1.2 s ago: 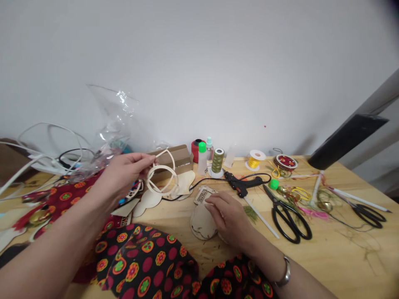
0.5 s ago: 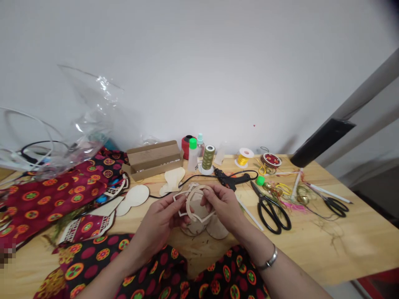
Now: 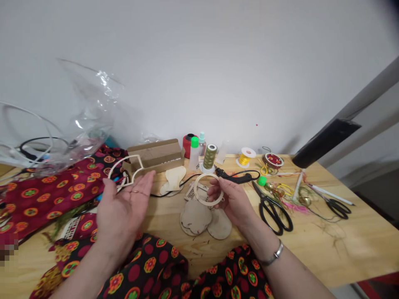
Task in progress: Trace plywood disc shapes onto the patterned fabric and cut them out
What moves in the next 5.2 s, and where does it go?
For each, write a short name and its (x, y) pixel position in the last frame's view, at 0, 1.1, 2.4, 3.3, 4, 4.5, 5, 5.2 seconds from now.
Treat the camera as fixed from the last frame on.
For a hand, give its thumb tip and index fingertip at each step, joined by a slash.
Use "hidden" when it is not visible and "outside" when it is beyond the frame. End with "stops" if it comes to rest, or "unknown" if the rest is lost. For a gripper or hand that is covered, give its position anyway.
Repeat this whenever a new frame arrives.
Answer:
round wooden ring frame: (208, 189) (204, 188) (206, 197) (213, 185) (218, 173) (196, 198) stops
vase-shaped wooden outline frame: (125, 172) (134, 181) stops
round plywood disc: (196, 215) (196, 215) (193, 197) (180, 190) (177, 182) (195, 199) stops
flower-shaped plywood piece: (194, 226) (194, 226) (190, 206) (204, 180) (170, 220) stops
left hand: (114, 180)/(143, 172) (179, 191)/(180, 184) (186, 196)/(189, 188) (176, 190)/(179, 181) (169, 185)/(172, 176) (187, 199)/(189, 190) stops
right hand: (219, 178)/(211, 184) (213, 183)/(216, 193) (212, 188)/(207, 185) (221, 180)/(221, 182) (223, 175)/(222, 178) (206, 193)/(202, 187) (205, 195)/(204, 188) (204, 197)/(200, 190)

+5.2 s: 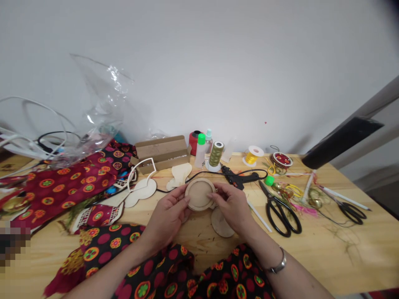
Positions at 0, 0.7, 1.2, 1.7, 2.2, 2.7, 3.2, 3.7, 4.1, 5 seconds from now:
round wooden ring frame: (200, 194) (201, 195) (201, 196) (200, 197) (198, 197) (204, 187) (241, 159) (236, 161) (233, 163) (199, 194)
round plywood disc: (200, 195) (201, 196) (201, 197) (200, 198) (198, 197) (204, 187) (241, 159) (236, 161) (233, 163) (199, 194)
flower-shaped plywood piece: (178, 215) (178, 215) (178, 215) (178, 215) (178, 215) (178, 215) (180, 208) (179, 209) (185, 200) (194, 194)
left hand: (195, 194)/(194, 184) (196, 195)/(195, 184) (194, 197)/(195, 185) (194, 196)/(195, 190) (191, 192)/(192, 188) (185, 188)/(186, 179) (189, 217)/(180, 195) (187, 220)/(177, 202) (184, 195)/(181, 184) (189, 191)/(189, 181)
right hand: (210, 194)/(206, 187) (212, 190)/(208, 191) (212, 191)/(211, 192) (214, 194)/(213, 195) (211, 191)/(206, 191) (215, 187)/(219, 194) (249, 165)/(250, 171) (244, 167)/(246, 175) (241, 169)/(244, 177) (208, 192)/(212, 200)

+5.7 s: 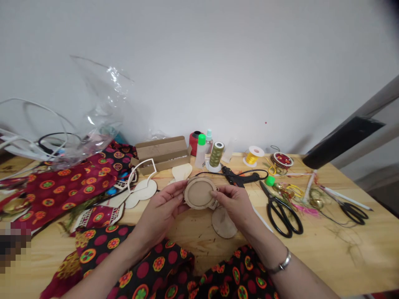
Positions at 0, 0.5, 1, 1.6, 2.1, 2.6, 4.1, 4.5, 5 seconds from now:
round wooden ring frame: (200, 194) (206, 214) hidden hidden (292, 219) (294, 209) (196, 217) stops
round plywood disc: (200, 194) (205, 215) hidden hidden hidden (294, 210) (197, 218) stops
flower-shaped plywood piece: (195, 194) (182, 192) (157, 193) (150, 196) stops
wooden lattice frame: (207, 196) (207, 196) (207, 196) (207, 196) (210, 196) (210, 195) (176, 190) (183, 196) (191, 193)
plywood plaque with green tassel: (207, 196) (207, 196) (207, 196) (207, 196) (209, 196) (207, 195) (176, 186) (180, 191) (191, 192)
left hand: (187, 191)/(189, 182) (173, 184)/(176, 178) (161, 185)/(164, 177) (180, 187)/(179, 174) (203, 204)/(214, 197) (201, 198)/(210, 194) (165, 163)/(184, 171) (167, 170)/(184, 176) (195, 203)/(192, 175)
right hand: (211, 192)/(214, 200) (217, 206)/(220, 208) (256, 210)/(249, 224) (258, 194)/(254, 207) (263, 189)/(257, 202) (261, 186)/(256, 196) (207, 207)/(214, 216) (207, 207)/(204, 204) (219, 187)/(210, 181)

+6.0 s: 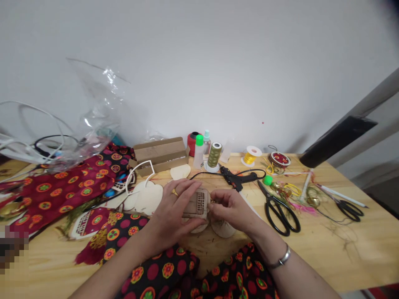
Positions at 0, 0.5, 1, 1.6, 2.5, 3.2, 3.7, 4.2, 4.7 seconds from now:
wooden lattice frame: (194, 203) (194, 186) (193, 189) (176, 182) (189, 190) (165, 177) (158, 175) stops
plywood plaque with green tassel: (194, 203) (194, 184) (194, 187) (205, 177) (215, 179) (217, 179) (218, 185) (215, 187) (215, 177)
left hand: (202, 217)/(202, 181) (201, 201)/(178, 167) (200, 202)/(179, 169) (182, 192)/(173, 165) (194, 201)/(181, 172) (171, 183)/(159, 167) (192, 200)/(190, 183) (201, 230)/(201, 193) (205, 229)/(200, 189)
right hand: (207, 207)/(206, 211) (208, 199)/(204, 202) (209, 202)/(205, 209) (217, 186)/(216, 191) (230, 184)/(221, 180) (231, 184)/(222, 181) (230, 187)/(222, 176) (225, 190)/(221, 178) (227, 182)/(224, 168)

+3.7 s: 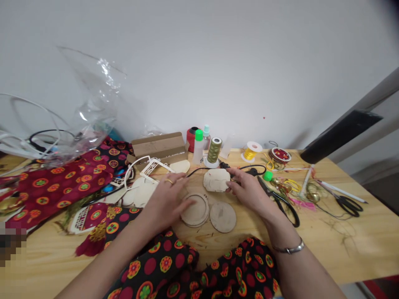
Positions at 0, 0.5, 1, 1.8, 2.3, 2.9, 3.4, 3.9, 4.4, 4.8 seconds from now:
plywood plaque with green tassel: (217, 180) (214, 183) (214, 172) (180, 184) (164, 183) (157, 167) (161, 152) (170, 168) stops
left hand: (191, 196)/(189, 179) (200, 225)/(200, 188) (204, 224)/(199, 185) (175, 178)/(173, 171) (153, 181)/(153, 182) (151, 169)/(146, 169) (158, 156)/(151, 149) (156, 166)/(159, 161) (153, 160)/(154, 166) (157, 161)/(158, 165)
right hand: (229, 183)/(222, 172) (225, 186)/(220, 174) (226, 177)/(223, 164) (218, 185)/(209, 178) (208, 196)/(212, 208) (204, 201)/(199, 207) stops

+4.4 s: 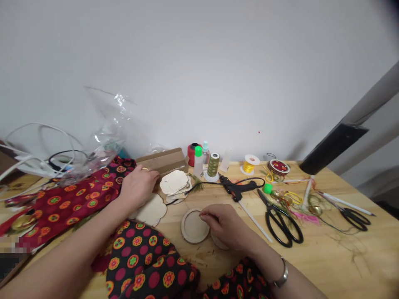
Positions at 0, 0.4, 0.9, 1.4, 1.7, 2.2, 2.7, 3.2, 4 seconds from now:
vase-shaped wooden outline frame: (143, 186) (143, 186) (143, 186) (143, 186) (143, 186) (143, 186) (150, 195) (173, 215) (197, 222)
flower-shaped plywood piece: (152, 210) (152, 210) (152, 210) (152, 204) (164, 187) (175, 177) stops
gourd-shaped plywood piece: (134, 213) (134, 213) (134, 213) (134, 213) (134, 213) (134, 213) (169, 206) (181, 234) (192, 229)
black patterned fabric: (156, 267) (156, 267) (158, 291) (158, 284) stops
left hand: (157, 176)/(157, 181) (161, 177)/(162, 180) (153, 268)/(146, 287) (152, 214)/(152, 213) (153, 184)/(154, 186) (165, 179)/(167, 182) (174, 209)/(161, 194) (180, 240)/(184, 214) (193, 241)/(185, 199)
right hand: (204, 216)/(199, 222) (205, 218)/(200, 224) (200, 224)/(216, 240) (202, 219)/(216, 234) (202, 219)/(217, 233) (203, 216)/(218, 229) (202, 216)/(217, 230) (203, 209)/(199, 198) (200, 222)/(197, 222)

